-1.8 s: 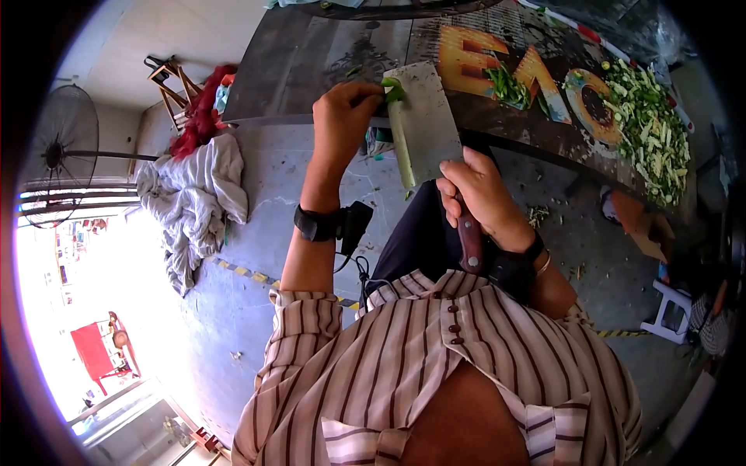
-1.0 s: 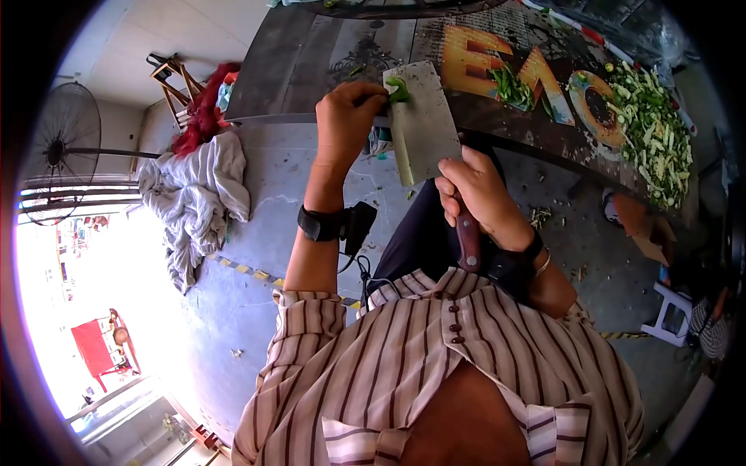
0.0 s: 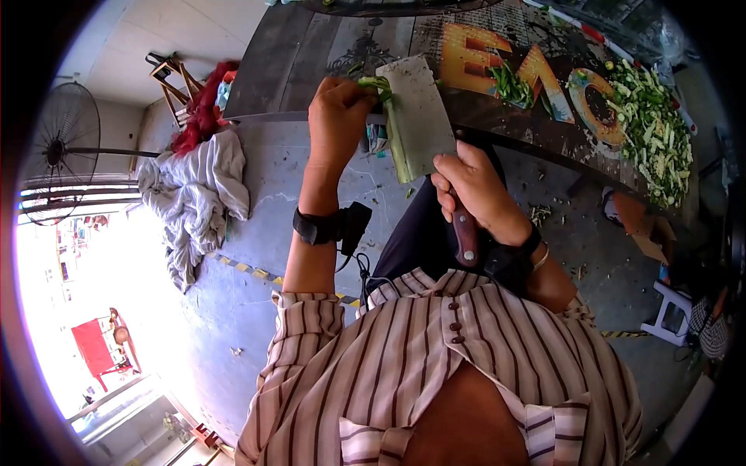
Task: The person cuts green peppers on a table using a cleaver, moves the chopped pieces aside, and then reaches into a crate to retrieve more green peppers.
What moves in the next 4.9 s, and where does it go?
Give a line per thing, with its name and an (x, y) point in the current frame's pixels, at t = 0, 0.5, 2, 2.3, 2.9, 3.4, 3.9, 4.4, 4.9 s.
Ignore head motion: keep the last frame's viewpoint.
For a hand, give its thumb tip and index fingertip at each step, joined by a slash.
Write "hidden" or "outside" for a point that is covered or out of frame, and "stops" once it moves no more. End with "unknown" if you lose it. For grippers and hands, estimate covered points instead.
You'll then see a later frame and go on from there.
cleaver with wooden handle: (424, 135) (420, 139) (506, 123) (512, 127) (510, 130) (504, 132) (500, 134) stops
bunch of green peppers: (377, 87) (376, 84) (403, 85) (401, 80) (405, 70) (408, 80) (417, 82) (415, 76) (417, 85)
left hand: (370, 99)/(368, 92) (371, 100)/(369, 93) (376, 95)/(383, 83) (407, 99)/(398, 74) (407, 87)/(406, 58) (415, 92)/(404, 66) (412, 89)/(413, 74) (416, 94)/(416, 83) (408, 91)/(412, 73)
right hand: (437, 159)/(437, 168) (433, 163)/(431, 168) (518, 152)/(517, 159) (523, 158)/(520, 163) (522, 164)/(518, 167) (515, 168)/(514, 172) (512, 168)/(516, 180) stops

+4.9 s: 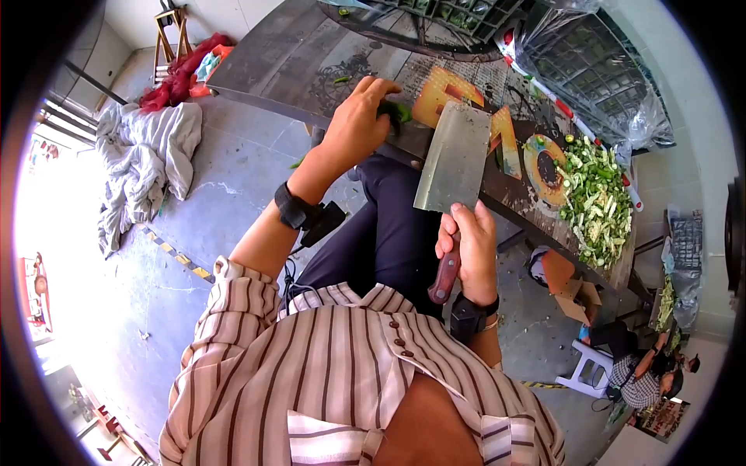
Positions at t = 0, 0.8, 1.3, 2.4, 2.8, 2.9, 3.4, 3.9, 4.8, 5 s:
cleaver with wooden handle: (453, 172) (454, 176) (456, 176) (460, 155) (445, 159) (446, 158) (444, 150) (456, 118) (405, 98) (402, 99)
left hand: (387, 115)/(396, 100) (394, 104)/(399, 94) (383, 101)/(392, 91) (396, 114)/(397, 107) (393, 115)/(394, 107) (390, 119)/(394, 109) (383, 110)/(395, 104) (383, 123)/(404, 114) (379, 128)/(407, 116) (377, 128)/(402, 115)
right hand: (457, 202)/(457, 218) (457, 207)/(455, 213) (457, 207)/(456, 214) (467, 192)/(467, 200) (454, 187)/(454, 192) (455, 185)/(454, 189) (459, 176)/(459, 184) (475, 149)/(475, 157) (445, 122)/(454, 122) (445, 123)/(453, 119)

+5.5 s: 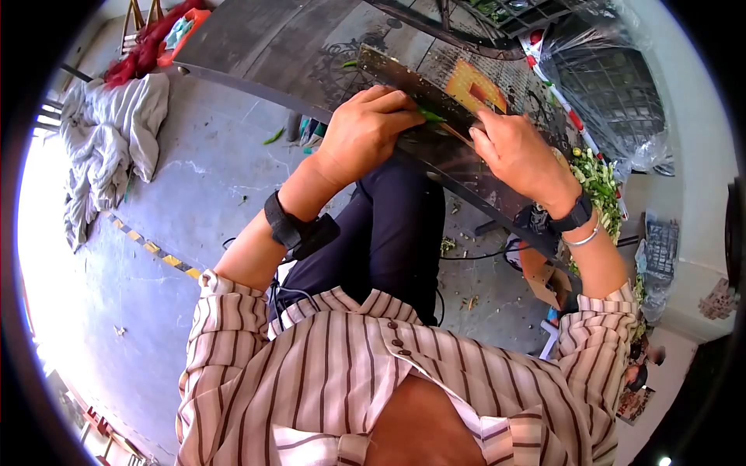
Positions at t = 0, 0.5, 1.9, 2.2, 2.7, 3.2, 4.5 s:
cleaver with wooden handle: (429, 98) (433, 87) (413, 88) (429, 79) (425, 91) (419, 90) (436, 68)
left hand: (394, 127)/(422, 116) (397, 126)/(424, 117) (395, 126)/(421, 117) (396, 124)/(423, 115) (400, 117)/(412, 108) stops
right hand: (474, 135)/(485, 132) (480, 121)/(490, 126) (457, 124)/(469, 124) (467, 115)/(480, 119) (462, 124)/(477, 129) (460, 123)/(475, 127) (459, 98)/(466, 97)

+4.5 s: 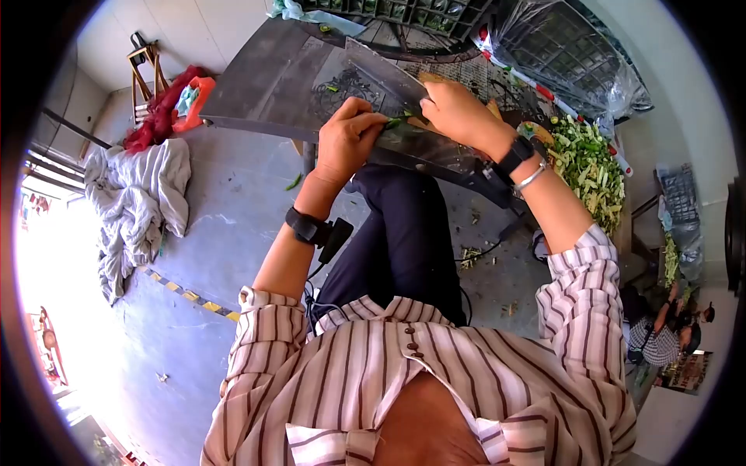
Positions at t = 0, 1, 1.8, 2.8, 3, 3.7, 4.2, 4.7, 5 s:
cleaver with wooden handle: (395, 83) (373, 99) (374, 90) (344, 89) (358, 79) (340, 87) (362, 88) (357, 99) (331, 90)
bunch of green peppers: (392, 122) (379, 126) (381, 119) (381, 124) (382, 118) (378, 122) (380, 121) (375, 126) (374, 126)
left hand: (378, 127)/(383, 117) (369, 126)/(370, 116) (371, 126)/(371, 117) (369, 127)/(369, 118) (370, 125)/(370, 115) (369, 125)/(368, 117) stops
right hand: (419, 100)/(427, 98) (411, 113)/(421, 111) (410, 108)/(423, 107) (384, 103)/(396, 101) (391, 98)/(404, 97) (377, 102)/(389, 100) (401, 102)/(416, 102) (397, 110)/(412, 108) (366, 101)/(380, 98)

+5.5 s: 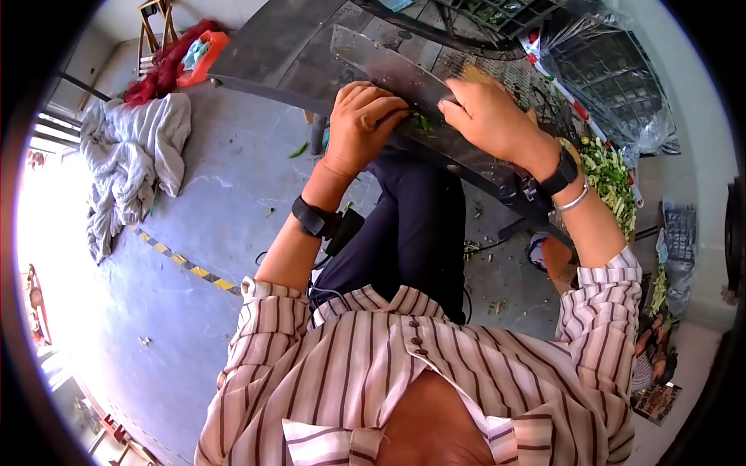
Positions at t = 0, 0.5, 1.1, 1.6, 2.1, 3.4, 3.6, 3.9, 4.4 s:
cleaver with wooden handle: (401, 75) (395, 78) (416, 62) (402, 78) (390, 65) (557, 181) (562, 194) (570, 215) (572, 231)
bunch of green peppers: (420, 119) (420, 122) (415, 114) (411, 121) (409, 119) (453, 101) (453, 101) (454, 102) (511, 133)
left hand: (402, 111)/(401, 104) (403, 114)/(402, 108) (403, 115)/(402, 108) (401, 115)/(402, 109) (400, 113)/(401, 108) (285, 139)/(292, 110) (378, 122)/(386, 84) (424, 110)/(431, 75) (499, 121)/(508, 105)
right hand: (444, 102)/(459, 103) (439, 102)/(454, 102) (449, 88)/(465, 90) (444, 101)/(461, 105) (419, 83)/(439, 89) (551, 209)/(546, 220) (554, 223)/(549, 234) (560, 242)/(553, 254) (561, 256)/(555, 262)

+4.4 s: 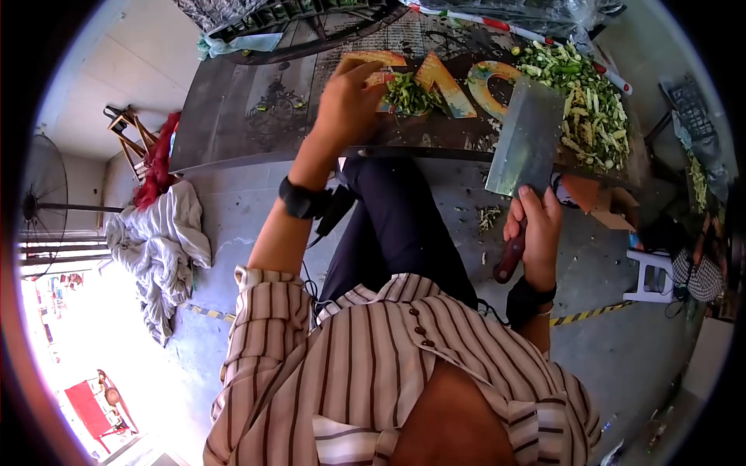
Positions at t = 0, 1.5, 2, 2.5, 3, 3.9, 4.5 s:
cleaver with wooden handle: (526, 151) (500, 192) (522, 221) (512, 209) (507, 188) (563, 91) (526, 78)
large pile of chopped pale green vegetables: (585, 103) (585, 103) (585, 103) (585, 103) (585, 103) (595, 96) (601, 107)
left hand: (382, 88)/(384, 68) (294, 104)/(290, 91) (289, 103)/(292, 90) (290, 103)/(293, 91) (292, 103)/(294, 92) stops
right hand: (524, 186)/(523, 195) (502, 223)/(502, 234) (522, 250)/(522, 260) (511, 238)/(510, 246) (508, 217)/(510, 225) (564, 110)/(564, 114) (538, 100)/(543, 113)

